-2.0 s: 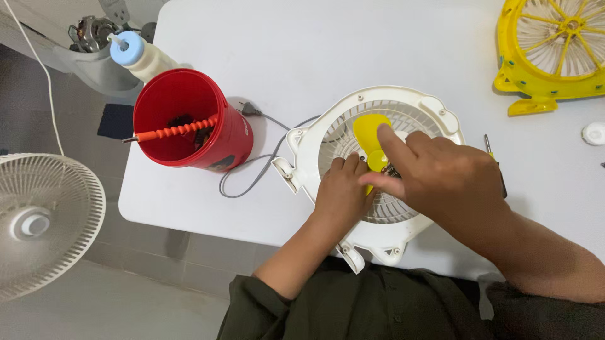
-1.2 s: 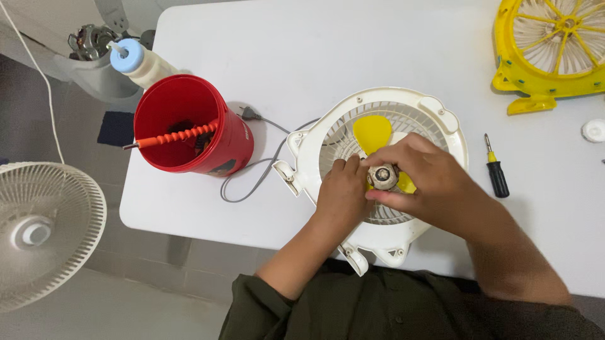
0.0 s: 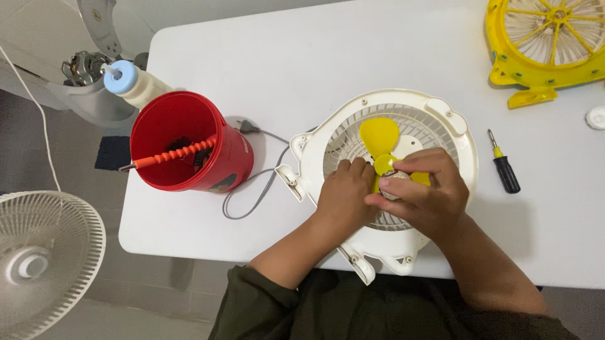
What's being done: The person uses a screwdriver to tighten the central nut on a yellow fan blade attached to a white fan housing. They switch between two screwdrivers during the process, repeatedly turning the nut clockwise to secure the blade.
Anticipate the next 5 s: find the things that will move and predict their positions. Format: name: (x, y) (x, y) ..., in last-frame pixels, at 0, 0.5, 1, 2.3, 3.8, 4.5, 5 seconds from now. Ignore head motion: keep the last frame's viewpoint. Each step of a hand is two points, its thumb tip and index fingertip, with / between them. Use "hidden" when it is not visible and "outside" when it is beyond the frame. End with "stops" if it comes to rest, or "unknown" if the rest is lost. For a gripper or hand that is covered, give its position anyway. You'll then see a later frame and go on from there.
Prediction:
red and white patterned screwdriver: (394, 185) (399, 188) (402, 177) (402, 176) (409, 180) (418, 171) (409, 176)
right hand: (367, 200)/(390, 181) (376, 202)/(402, 173) (388, 190)/(406, 165) (389, 187)/(411, 166) (401, 197)/(413, 174) (408, 184)/(432, 162) (401, 189)/(420, 166)

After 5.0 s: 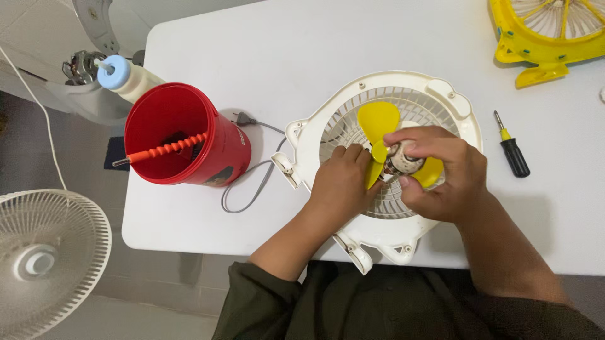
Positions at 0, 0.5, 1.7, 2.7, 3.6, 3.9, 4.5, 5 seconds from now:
red and white patterned screwdriver: (404, 159) (397, 143) (400, 163) (409, 140) (403, 160) (402, 148) (414, 135) (407, 139)
right hand: (396, 174)/(414, 147) (392, 162)/(398, 128) (384, 177)/(381, 138) (390, 162)/(394, 121) (385, 180)/(379, 141) (393, 162)/(389, 129) (391, 155)/(400, 108) (394, 159)/(396, 117)

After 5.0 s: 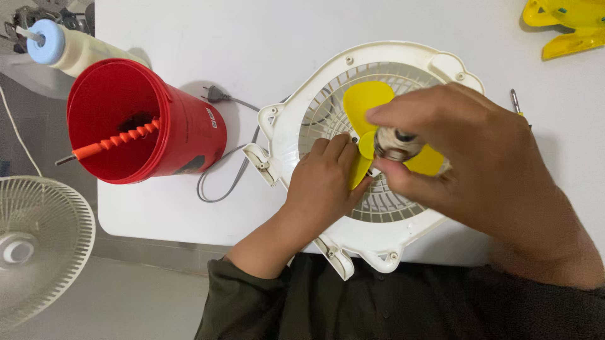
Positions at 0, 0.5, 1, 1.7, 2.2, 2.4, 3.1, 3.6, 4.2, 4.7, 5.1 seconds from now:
red and white patterned screwdriver: (397, 144) (408, 150) (411, 137) (399, 145) (406, 155) (398, 164) (410, 154) (406, 160) (411, 154) (401, 163) (408, 165)
right hand: (381, 166)/(382, 116) (400, 177)/(393, 123) (399, 165)/(401, 108) (383, 169)/(388, 115) (403, 178)/(393, 130) (384, 194)/(382, 140) (395, 179)/(396, 125) (385, 187)/(388, 126) (401, 181)/(398, 120) (398, 191)/(388, 138) (395, 198)/(388, 135)

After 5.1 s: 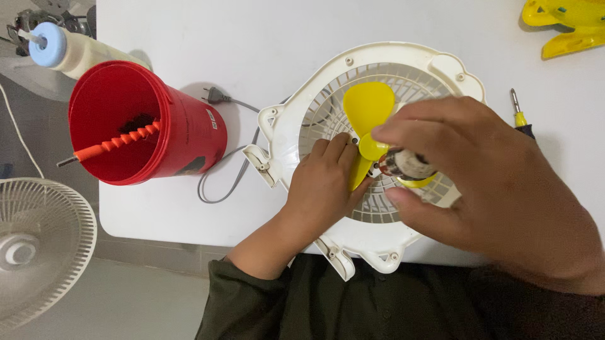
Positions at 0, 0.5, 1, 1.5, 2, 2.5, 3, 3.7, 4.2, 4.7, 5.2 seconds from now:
right hand: (395, 198)/(388, 135) (390, 195)/(391, 134) (394, 191)/(399, 127) (406, 197)/(396, 139) (405, 192)/(399, 137) (395, 194)/(397, 130) (388, 200)/(387, 131) (398, 199)/(398, 140) (394, 195)/(396, 129) (396, 178)/(407, 119) (425, 194)/(418, 145)

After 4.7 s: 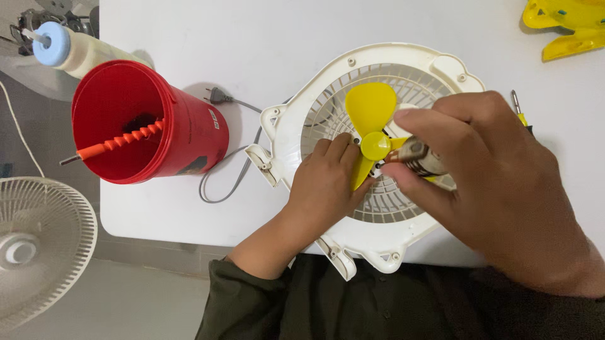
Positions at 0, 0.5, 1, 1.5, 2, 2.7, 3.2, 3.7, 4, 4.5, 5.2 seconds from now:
red and white patterned screwdriver: (416, 156) (418, 170) (408, 172) (405, 174) (418, 162) (432, 172) (476, 165) outside (584, 70) (553, 81) (561, 86)
yellow three-blade fan propeller: (375, 145) (376, 146) (375, 146) (376, 146) (377, 146) (377, 147) (379, 146) (380, 139) (379, 139) (380, 139) (382, 135)
right hand: (398, 177)/(410, 119) (427, 194)/(421, 144) (402, 192)/(395, 133) (395, 200)/(403, 144) (399, 184)/(414, 124) (420, 189)/(436, 133) (470, 180)/(503, 129) outside (575, 96)/outside (550, 100)/(573, 102) (409, 179)/(416, 165)

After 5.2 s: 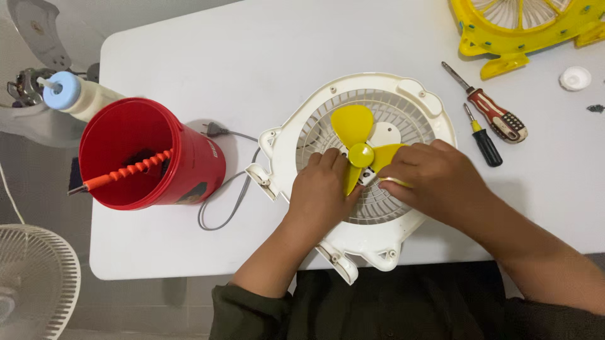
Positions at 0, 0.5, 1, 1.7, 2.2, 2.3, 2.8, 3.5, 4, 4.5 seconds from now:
left hand: (360, 191)/(345, 167) (367, 199)/(348, 165) stops
right hand: (387, 190)/(391, 177) (371, 179)/(380, 174) (371, 180)/(383, 181) (375, 180)/(387, 182) (377, 181)/(387, 183) (374, 181)/(386, 182) (374, 181)/(388, 179) (376, 180)/(386, 181) (405, 164)/(407, 157) outside

